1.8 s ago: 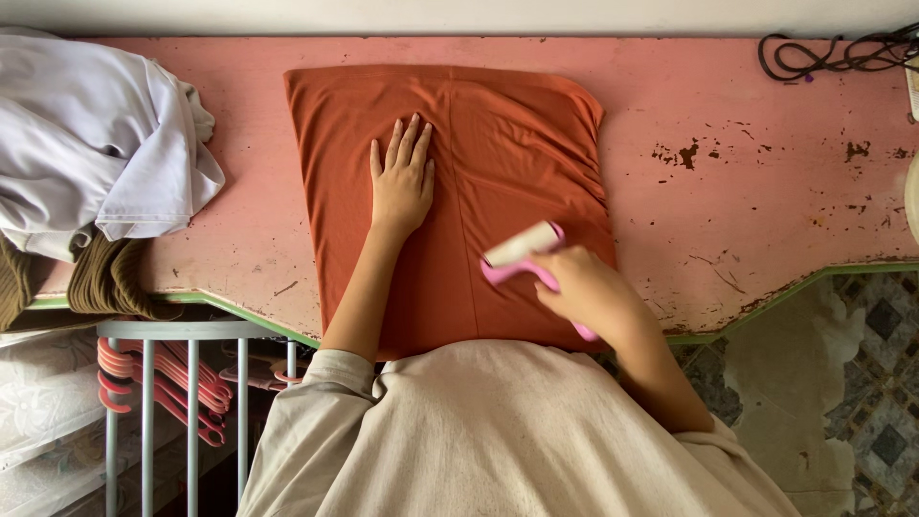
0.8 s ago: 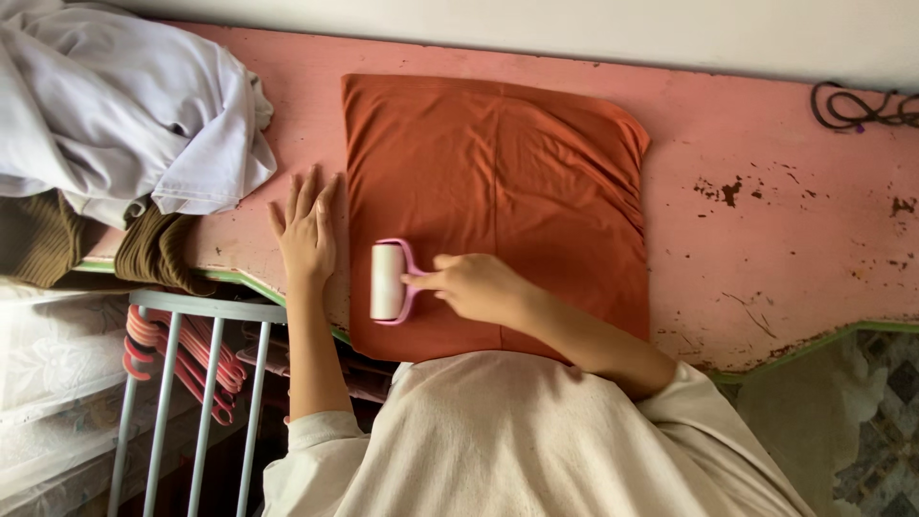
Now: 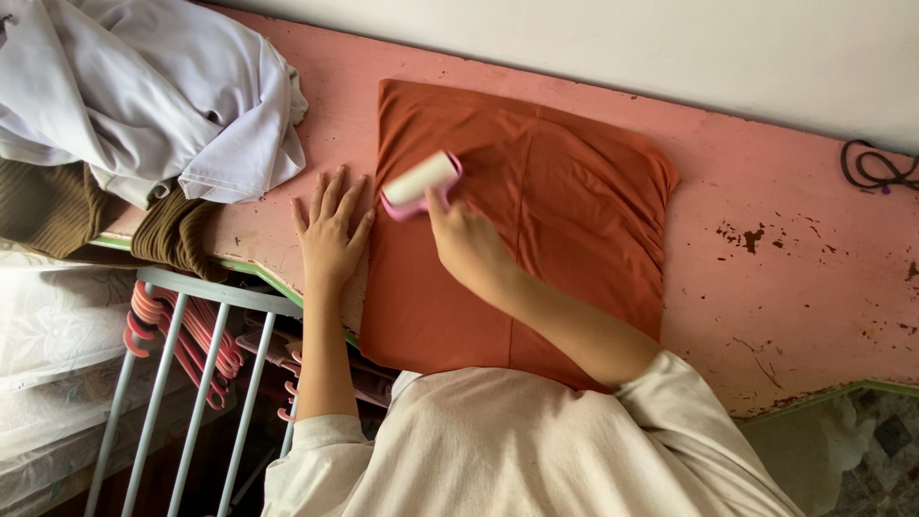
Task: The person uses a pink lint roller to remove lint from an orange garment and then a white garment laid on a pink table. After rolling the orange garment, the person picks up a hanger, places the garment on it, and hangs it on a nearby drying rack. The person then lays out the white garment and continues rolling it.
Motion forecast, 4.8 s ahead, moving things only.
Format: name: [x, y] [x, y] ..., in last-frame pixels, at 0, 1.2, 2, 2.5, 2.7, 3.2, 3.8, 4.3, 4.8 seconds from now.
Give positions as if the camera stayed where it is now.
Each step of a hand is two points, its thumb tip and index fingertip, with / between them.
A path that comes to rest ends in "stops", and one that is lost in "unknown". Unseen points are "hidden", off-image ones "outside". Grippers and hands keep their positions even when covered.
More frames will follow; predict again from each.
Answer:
pink lint roller: [429, 197] [459, 134] [505, 165] [507, 223] [555, 293] [487, 182] [476, 250] [523, 299] [527, 123]
left hand: [371, 213]/[361, 177] [391, 199]/[367, 153] [386, 135]/[394, 99] [398, 137]/[388, 98] stops
right hand: [442, 218]/[434, 182] [485, 163]/[465, 125] [539, 190]/[513, 158] [522, 252]/[509, 213] [565, 304]/[553, 282] [477, 209]/[484, 172] [479, 263]/[471, 237] [525, 300]/[526, 300] [519, 144]/[529, 111]

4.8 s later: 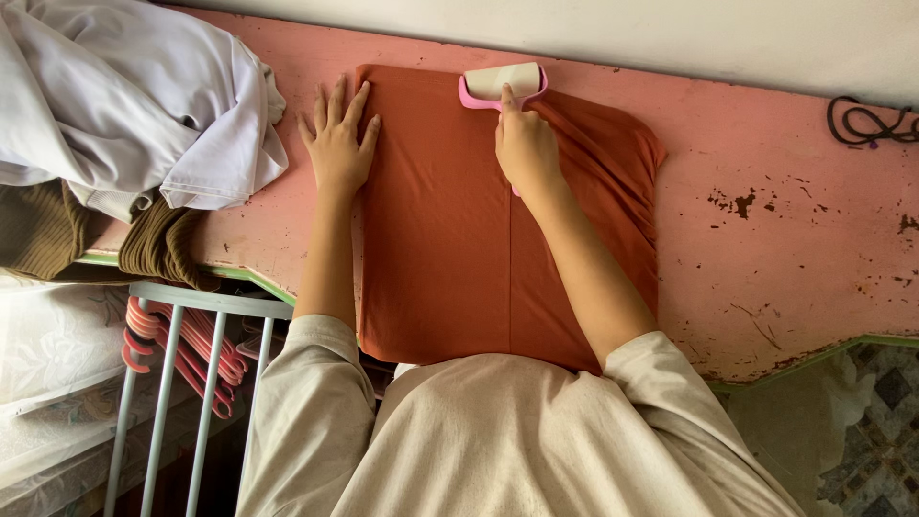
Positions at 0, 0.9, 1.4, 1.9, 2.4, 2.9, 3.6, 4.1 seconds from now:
pink lint roller: [505, 99] [667, 247] [713, 214] [714, 199] stops
orange garment: [510, 218] [510, 218] [504, 228] [489, 227] [493, 232] [487, 221] [483, 217] [474, 185]
left hand: [377, 121]/[364, 84] [355, 168]/[348, 143] [382, 311]/[350, 302] [376, 300]/[356, 310] [341, 206]/[345, 212] [406, 242]/[380, 194] [458, 256]/[421, 175] [469, 149]/[422, 86]
right hand: [501, 122]/[508, 88] [668, 266]/[681, 232] [700, 232]/[740, 207] [583, 313]/[607, 318] [667, 210]/[650, 213] [581, 246]/[594, 214] [592, 187]/[608, 155] [517, 256]/[538, 210]

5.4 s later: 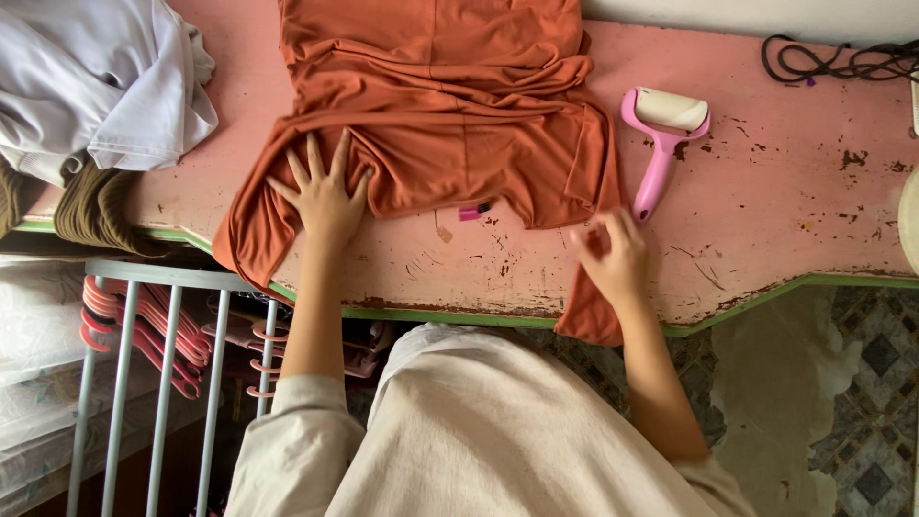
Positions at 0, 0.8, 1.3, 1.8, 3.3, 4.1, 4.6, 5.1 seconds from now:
orange garment: [438, 122] [113, 320] stops
left hand: [372, 175]/[343, 131] [374, 298]/[351, 278] [333, 444]/[302, 438] outside outside outside outside outside
right hand: [570, 231]/[590, 228] [647, 217]/[643, 185] [458, 312]/[442, 302] [274, 461]/[260, 459] [200, 471]/[195, 468] [212, 466]/[209, 463] [210, 468]/[207, 467] [225, 462]/[223, 460]

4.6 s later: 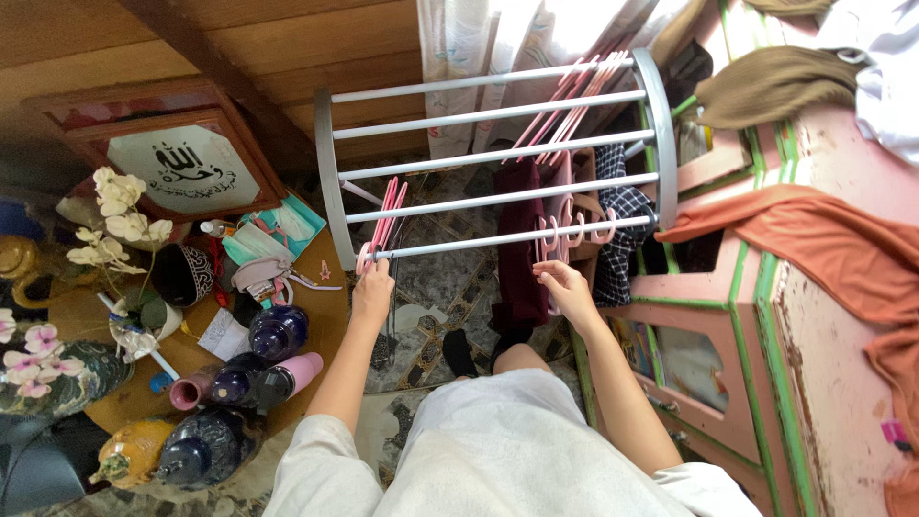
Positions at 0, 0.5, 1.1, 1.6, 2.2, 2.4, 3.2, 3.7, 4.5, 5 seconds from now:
small bunch of pink hangers: [382, 233] [353, 249] [340, 226] [347, 213] [355, 211] [348, 227] [338, 215] [314, 182] [284, 164] [284, 164]
left hand: [388, 276]/[383, 266] [336, 261]/[336, 261] [334, 258]/[330, 254] [348, 255]/[337, 251] [365, 256]/[356, 252] [373, 267]/[366, 261] [339, 257]/[334, 252] [350, 227]/[346, 227] [363, 242]/[349, 229] [366, 225]/[365, 224]
right hand: [542, 274]/[534, 267] [546, 284]/[539, 277] [516, 281]/[509, 274] [505, 281]/[499, 274] [498, 279]/[493, 273] [500, 283]/[494, 276] [497, 282]/[491, 276] [411, 255]/[403, 253] [371, 228]/[367, 229] [373, 230]/[366, 220]

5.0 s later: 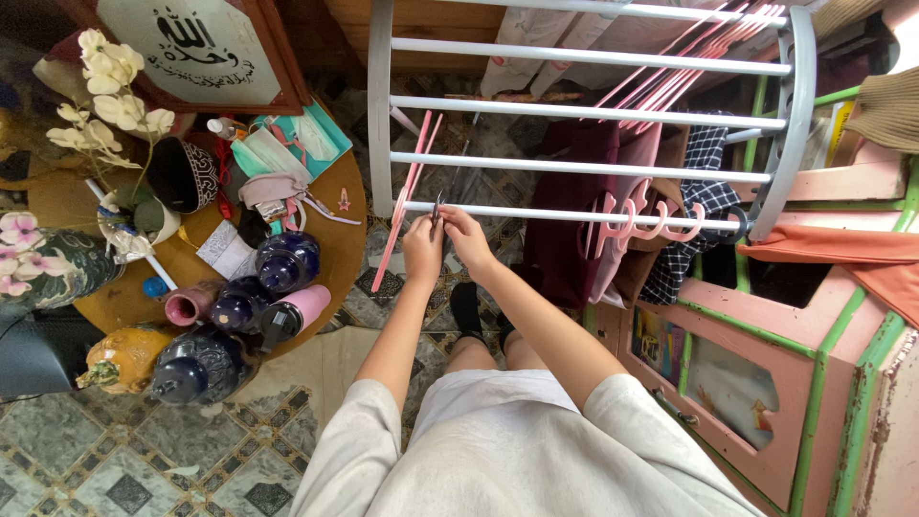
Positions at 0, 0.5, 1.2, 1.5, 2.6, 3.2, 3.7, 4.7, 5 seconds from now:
black plastic hanger: [445, 208] [481, 212] [490, 213] [485, 226] [475, 250] [606, 324] [659, 409] outside outside
black plastic hanger: [435, 220] [460, 222] [467, 225] [467, 255] [436, 259] [407, 289] hidden hidden hidden
left hand: [440, 219]/[437, 216] [456, 235]/[452, 223] [459, 243]/[458, 232] [478, 257]/[474, 251] [433, 249]/[434, 243] [399, 278]/[392, 266] [439, 342]/[435, 323] outside outside
right hand: [446, 223]/[436, 209] [453, 244]/[454, 226] [478, 233]/[473, 234] [485, 222]/[474, 224] [489, 238]/[478, 226] [623, 303]/[613, 288] [671, 393]/[671, 353] outside outside

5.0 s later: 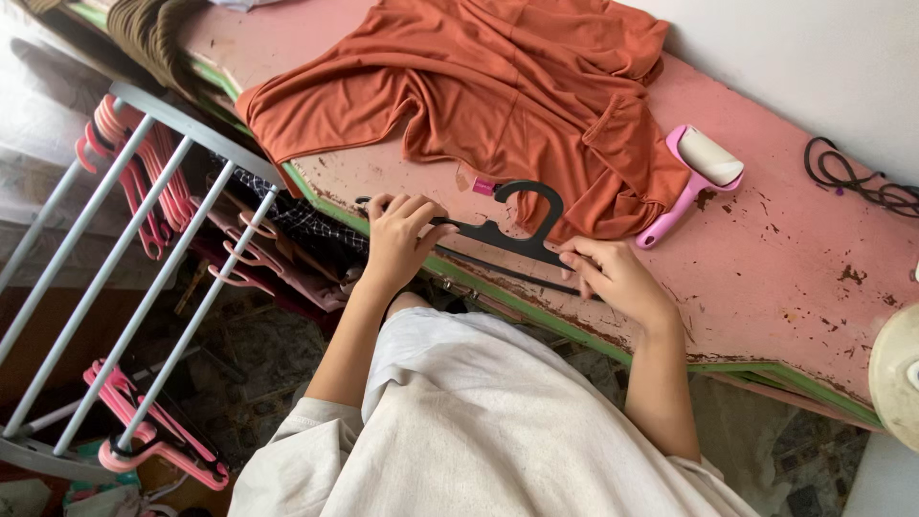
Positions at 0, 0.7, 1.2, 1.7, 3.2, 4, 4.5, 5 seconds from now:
orange garment: [503, 101] [477, 81] [473, 57] stops
black plastic hanger: [491, 241] [540, 178] [521, 167] [509, 168] [526, 160] [538, 169] [541, 168] [548, 169]
left hand: [451, 225]/[439, 217] [408, 90]/[404, 86] [432, 39]/[418, 51] [401, 27]/[405, 12] [435, 57]/[437, 51] [407, 57]/[408, 45] [397, 51]/[400, 46] [395, 52]/[400, 45]
right hand: [565, 260]/[558, 258] [604, 235]/[607, 219] [576, 224]/[578, 210] [577, 222]/[578, 207] [583, 203]/[584, 186] [603, 209]/[605, 193] [610, 211]/[611, 196] [616, 213]/[618, 202]

